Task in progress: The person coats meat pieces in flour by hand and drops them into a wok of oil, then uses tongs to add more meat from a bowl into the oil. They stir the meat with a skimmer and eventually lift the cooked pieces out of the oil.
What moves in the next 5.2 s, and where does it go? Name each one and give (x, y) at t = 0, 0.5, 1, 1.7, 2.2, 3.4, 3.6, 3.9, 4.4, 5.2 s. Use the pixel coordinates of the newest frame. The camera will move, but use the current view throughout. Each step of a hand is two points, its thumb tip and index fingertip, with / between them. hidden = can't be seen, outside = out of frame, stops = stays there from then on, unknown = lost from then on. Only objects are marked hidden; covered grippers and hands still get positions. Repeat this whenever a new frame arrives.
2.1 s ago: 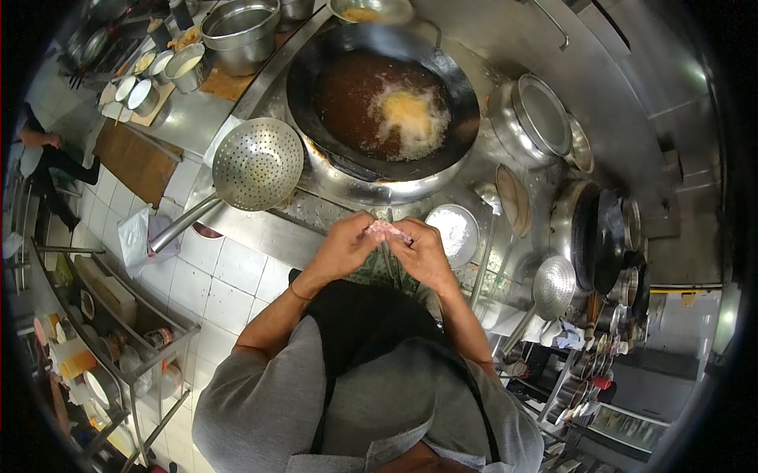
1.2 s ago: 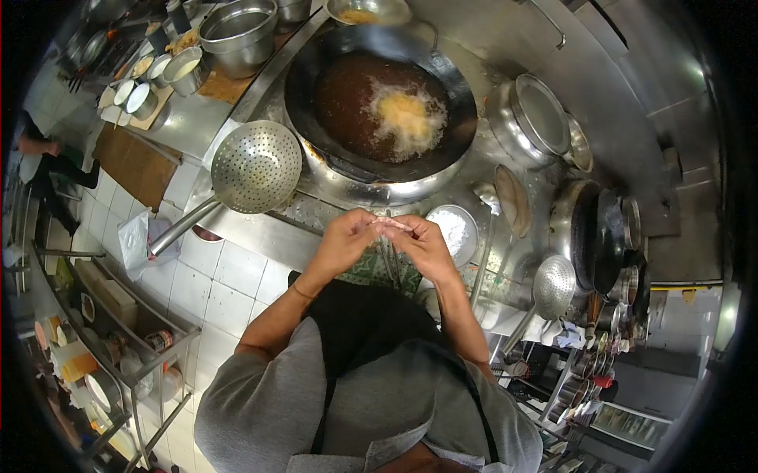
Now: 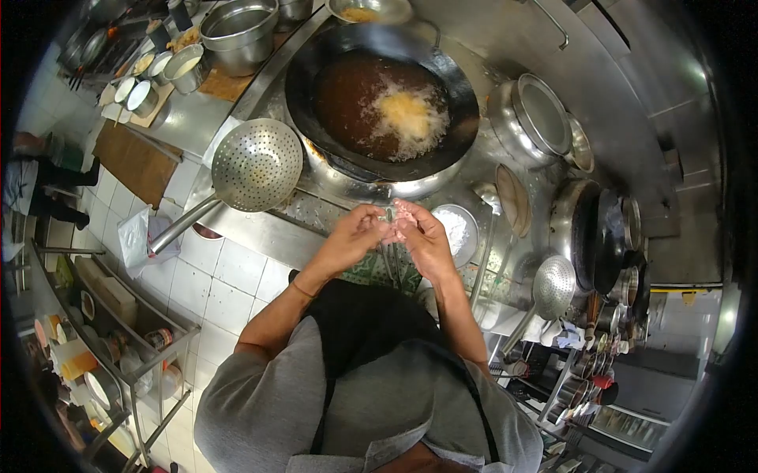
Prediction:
flour-coated meat piece: (396, 225) (385, 225) (387, 228) (367, 221) (356, 219) (379, 137) (379, 137) hidden hidden hidden
left hand: (381, 225)/(383, 216) (378, 224)/(379, 222) (381, 229)/(381, 228) (360, 214)/(364, 220) (347, 201)/(360, 206) (361, 223)/(365, 216) (391, 260)/(395, 230) (318, 260)/(320, 244) (274, 264)/(279, 254) (415, 315)/(419, 311)
right hand: (401, 221)/(396, 205) (389, 230)/(386, 230) (391, 234)/(391, 231) (419, 225)/(419, 210) (429, 217)/(421, 232) (396, 231)/(383, 225) (405, 221)/(387, 233) (431, 182)/(431, 180) (487, 173)/(494, 166) (451, 248)/(455, 246)

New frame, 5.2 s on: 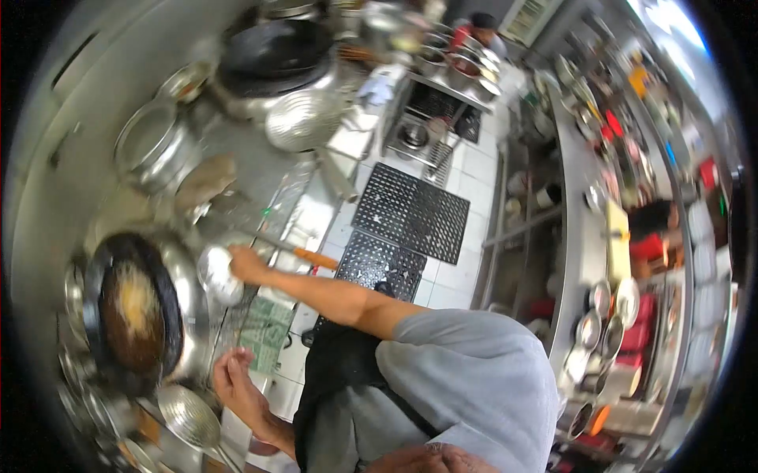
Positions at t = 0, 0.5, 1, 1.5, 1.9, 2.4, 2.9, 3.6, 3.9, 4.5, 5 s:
shallow steel bowl of flour: (220, 274) (442, 183) (581, 257) (586, 355) (541, 417) hidden hidden (578, 254) (593, 253) (594, 203) hidden
left hand: (233, 360)/(235, 353) (326, 265)/(324, 261) (434, 219)/(430, 217) (445, 212)/(442, 211) (462, 218)/(459, 219) (651, 348)/(656, 350) (634, 328)/(642, 326) (381, 205)/(374, 201) (313, 249)/(307, 245) (270, 363)/(264, 357) (254, 413)/(250, 409)
right hand: (236, 261)/(236, 255) (433, 199)/(431, 196) (569, 274)/(567, 276) (574, 371)/(570, 373) (527, 428)/(521, 435) (526, 367)/(522, 371) (529, 339)/(523, 341) (575, 267)/(573, 266) (576, 241)/(565, 238) (381, 187)/(378, 180) (314, 153)/(310, 141)

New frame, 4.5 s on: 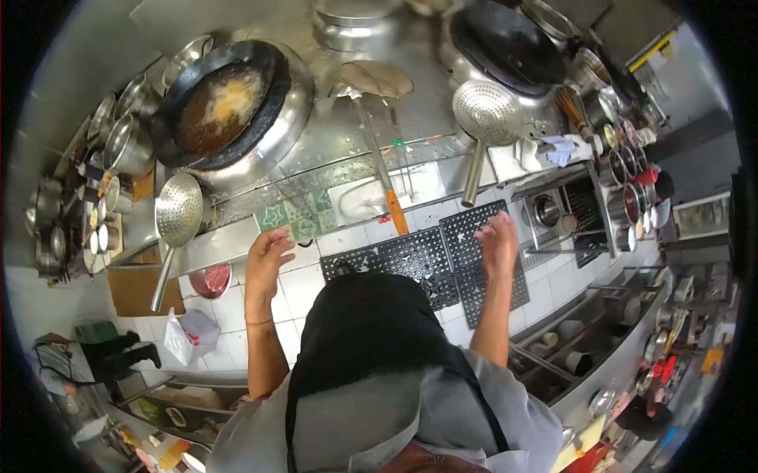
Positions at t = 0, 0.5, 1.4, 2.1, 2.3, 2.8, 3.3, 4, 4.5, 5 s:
left hand: (283, 242)/(284, 234) (228, 260)/(228, 254) (286, 204)/(283, 201) (289, 275)/(285, 272) (306, 302)/(302, 302) (316, 105)/(312, 100) (330, 30)/(333, 34) (325, 36)/(327, 37) (324, 13)/(327, 19) (330, 18)/(325, 24)
right hand: (498, 220)/(500, 213) (482, 144)/(486, 133) (485, 168)/(487, 163) (417, 19)/(414, 14) (395, 2)/(396, 3) (338, 10)/(339, 11) (355, 6)/(354, 11) (345, 5)/(340, 10) (331, 1)/(317, 13) (348, 8)/(348, 8)

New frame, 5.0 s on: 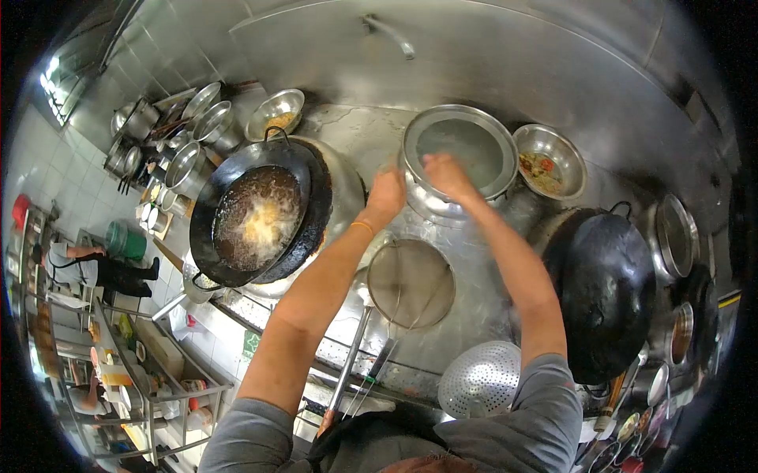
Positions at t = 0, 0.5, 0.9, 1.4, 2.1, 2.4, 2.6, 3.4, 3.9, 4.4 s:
left hand: (403, 174)/(396, 178) (403, 189)/(403, 192) (349, 262)/(345, 254) (310, 328)/(310, 312) (298, 384)/(301, 384) (328, 368)/(331, 365) (327, 365)/(333, 362) unknown
right hand: (432, 168)/(434, 165) (398, 165)/(404, 170) (419, 212)/(424, 207) (419, 280)/(418, 271) (363, 409)/(371, 395) stops

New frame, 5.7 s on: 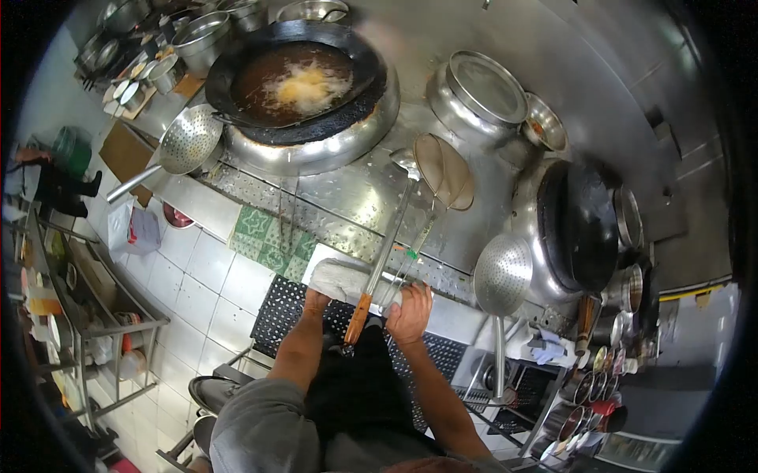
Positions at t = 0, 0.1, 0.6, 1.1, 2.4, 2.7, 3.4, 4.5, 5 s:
left hand: (333, 274)/(337, 265) (325, 272)/(330, 266) (320, 269)/(326, 263) (319, 270)/(325, 265) (321, 266)/(327, 257) (318, 265)/(326, 257) (330, 279)/(331, 271) (334, 289)/(331, 279) (337, 285)/(333, 276)

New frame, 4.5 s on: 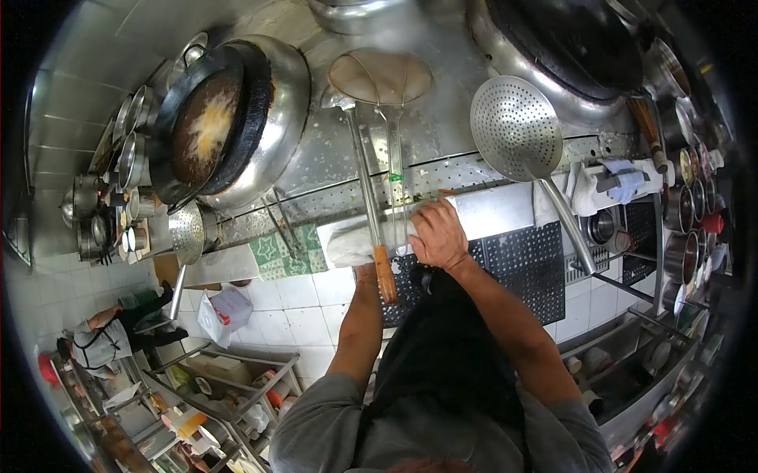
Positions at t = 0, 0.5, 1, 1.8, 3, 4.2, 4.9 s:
mesh skimmer with green-banded handle: (380, 77) (380, 77) (380, 77) (377, 74) (203, 114) (147, 125) (148, 140)
left hand: (382, 244)/(375, 237) (381, 239)/(374, 233) (393, 292)/(387, 286) (393, 343)/(394, 344) (414, 360)/(415, 362) (410, 346)/(413, 342) (434, 342)/(437, 342)
right hand: (412, 238)/(415, 218) (412, 238)/(414, 216) (409, 237)/(412, 216) (391, 194)/(407, 160) (236, 152)/(237, 154) (216, 182)/(221, 180) (220, 195)/(215, 186)

